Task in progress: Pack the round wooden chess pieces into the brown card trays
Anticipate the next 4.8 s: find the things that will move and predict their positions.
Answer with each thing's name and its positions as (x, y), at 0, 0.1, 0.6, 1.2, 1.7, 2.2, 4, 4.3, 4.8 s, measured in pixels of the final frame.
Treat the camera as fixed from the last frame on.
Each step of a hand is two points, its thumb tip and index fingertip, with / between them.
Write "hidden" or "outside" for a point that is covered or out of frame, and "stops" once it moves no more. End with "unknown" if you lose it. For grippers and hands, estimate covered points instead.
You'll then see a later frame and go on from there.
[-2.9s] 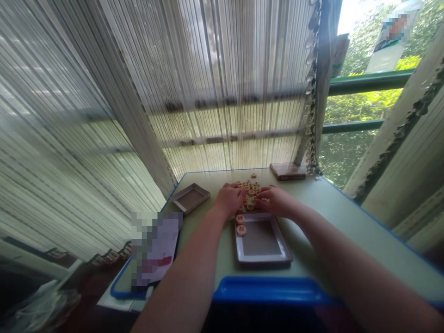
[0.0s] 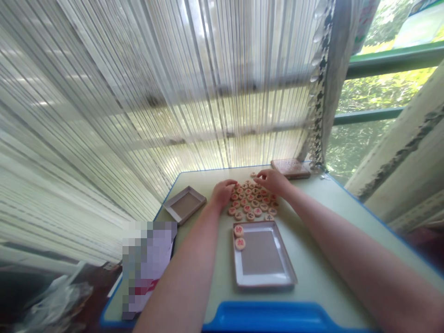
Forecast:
left hand: (230, 188)/(237, 183) (230, 188)/(237, 183) (230, 190)/(238, 185) (229, 190)/(237, 186) (228, 189)/(236, 186) (233, 192)/(233, 185) (248, 194)/(247, 192) (249, 193)/(249, 190) (258, 200)/(257, 194)
right hand: (254, 179)/(256, 180) (255, 181)/(257, 180) (254, 186)/(255, 183) (255, 185)/(252, 182) (263, 193)/(258, 191) (270, 197)/(267, 192) (265, 194)/(261, 194) (263, 195)/(260, 195) (257, 202)/(256, 195)

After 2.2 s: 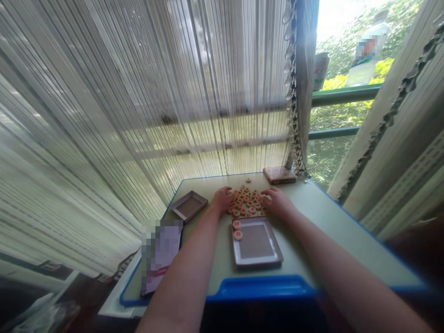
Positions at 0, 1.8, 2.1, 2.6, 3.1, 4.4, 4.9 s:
round wooden chess piece with red character: hidden hidden hidden (249, 194) (246, 194) (238, 227) (238, 226)
left hand: (231, 194)/(231, 189) (244, 195)/(243, 194) (244, 194)/(245, 192) (252, 197)/(251, 193) (249, 195)/(251, 197) (241, 240)/(239, 233) (237, 236)/(236, 226)
right hand: (262, 196)/(260, 193) (258, 193)/(254, 194) (257, 194)/(254, 195) (251, 200)/(250, 194) (249, 200)/(251, 196) (241, 236)/(241, 230) (243, 233)/(241, 227)

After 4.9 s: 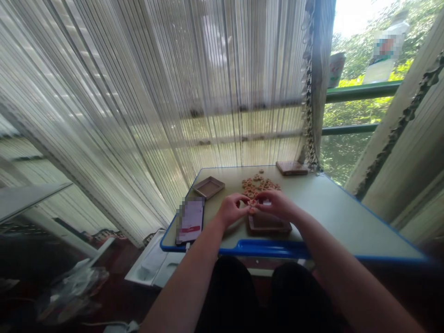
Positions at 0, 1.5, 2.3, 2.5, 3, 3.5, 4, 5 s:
round wooden chess piece with red character: (251, 203) (259, 215) stops
round wooden chess piece with red character: hidden hidden hidden hidden (256, 190) (258, 187) (252, 195) (251, 205)
left hand: (252, 207)/(251, 201) (246, 181)/(248, 181) (255, 188)/(258, 188) (254, 191)/(255, 190) (257, 191)/(257, 190) (257, 189)/(258, 187) (253, 199)/(254, 194) (256, 211)/(253, 206)
right hand: (256, 205)/(254, 202) (264, 215)/(260, 213) (269, 184)/(267, 184) (261, 190)/(260, 191) (256, 191)/(257, 190) (260, 186)/(260, 183) (254, 197)/(255, 193) (253, 210)/(255, 206)

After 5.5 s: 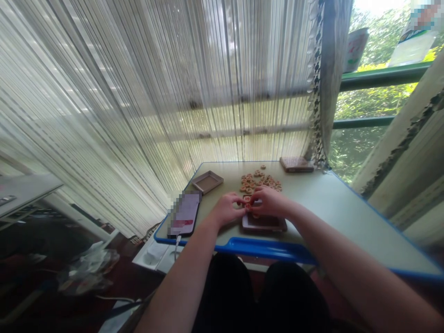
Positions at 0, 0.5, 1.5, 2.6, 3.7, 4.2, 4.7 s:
left hand: (248, 210)/(247, 206) (247, 207)/(246, 205) (246, 205)/(245, 204) (261, 179)/(261, 179) (261, 177)/(260, 180) (263, 179)/(263, 178) (267, 179)/(267, 175)
right hand: (249, 210)/(250, 206) (249, 209)/(250, 207) (248, 209)/(252, 207) (271, 180)/(272, 182) (267, 183)/(271, 182) (266, 177)/(267, 176) (266, 176)/(267, 175)

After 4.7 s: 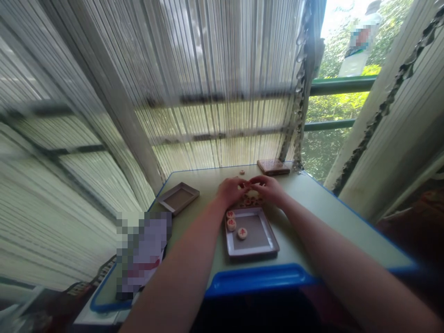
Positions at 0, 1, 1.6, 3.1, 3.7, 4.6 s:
round wooden chess piece with red character: (248, 184) (242, 199) (233, 243) stops
left hand: (249, 188)/(249, 184) (238, 203)/(241, 193) (228, 247)/(232, 239) (224, 248)/(232, 241) (223, 247)/(233, 240) (224, 244)/(234, 234)
right hand: (249, 185)/(248, 183) (248, 206)/(246, 198) (233, 252)/(233, 242) (238, 240)/(239, 237) (251, 229)/(249, 224) (243, 238)/(247, 232)

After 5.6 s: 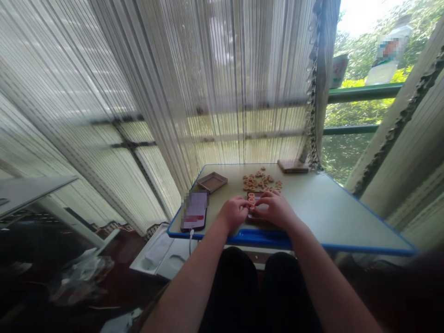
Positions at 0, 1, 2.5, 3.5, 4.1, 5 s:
left hand: (245, 209)/(253, 206) (244, 207)/(252, 207) (249, 174)/(252, 172) (247, 177)/(251, 174) (243, 180)/(248, 175) (256, 184)/(255, 183)
right hand: (253, 209)/(254, 207) (254, 208)/(255, 208) (260, 179)/(259, 178) (269, 177)/(268, 175) (273, 180)/(270, 177) (272, 184)/(272, 184)

